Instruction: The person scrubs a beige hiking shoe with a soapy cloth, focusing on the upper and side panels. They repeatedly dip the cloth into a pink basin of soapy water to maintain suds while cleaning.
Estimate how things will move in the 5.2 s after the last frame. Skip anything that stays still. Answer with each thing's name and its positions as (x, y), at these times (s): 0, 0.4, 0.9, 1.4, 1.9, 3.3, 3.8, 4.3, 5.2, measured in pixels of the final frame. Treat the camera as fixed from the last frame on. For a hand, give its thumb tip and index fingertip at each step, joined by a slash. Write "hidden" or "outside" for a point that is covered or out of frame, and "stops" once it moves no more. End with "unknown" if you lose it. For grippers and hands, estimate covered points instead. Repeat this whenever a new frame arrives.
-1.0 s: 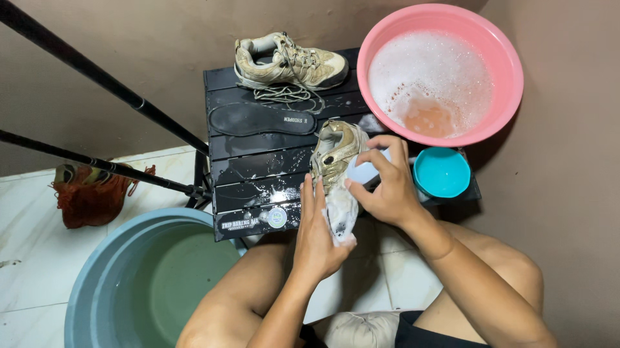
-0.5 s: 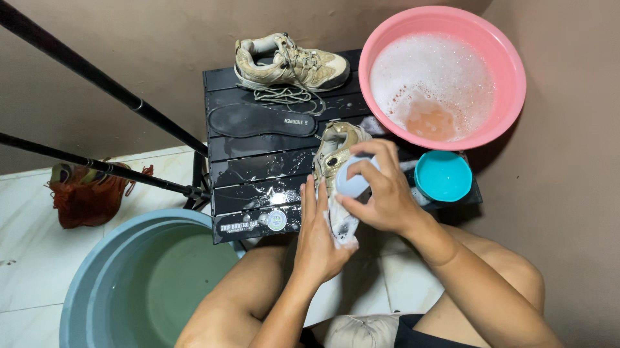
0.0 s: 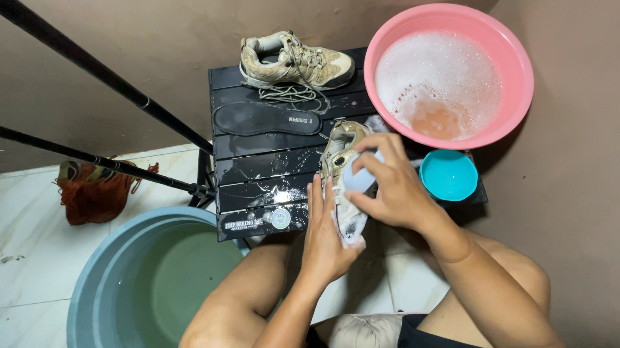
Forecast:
light blue scrub brush: (361, 172) (364, 197) (367, 186) (376, 171) (374, 171) (352, 189) (371, 177) (370, 169) (357, 203)
right hand: (348, 193)/(358, 174) (352, 221)/(363, 194) (354, 208)/(366, 182) (362, 189)/(379, 172) (358, 186)/(376, 170) (343, 214)/(355, 188) (358, 198)/(374, 175) (355, 186)/(374, 164) (349, 229)/(357, 202)

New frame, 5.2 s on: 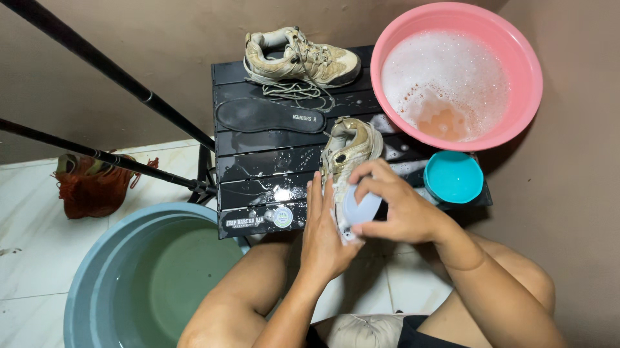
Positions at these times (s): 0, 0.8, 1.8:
light blue scrub brush: (361, 204) (365, 188) (357, 200)
right hand: (352, 230)/(361, 203) (355, 210)/(367, 185) (345, 224)/(357, 199)

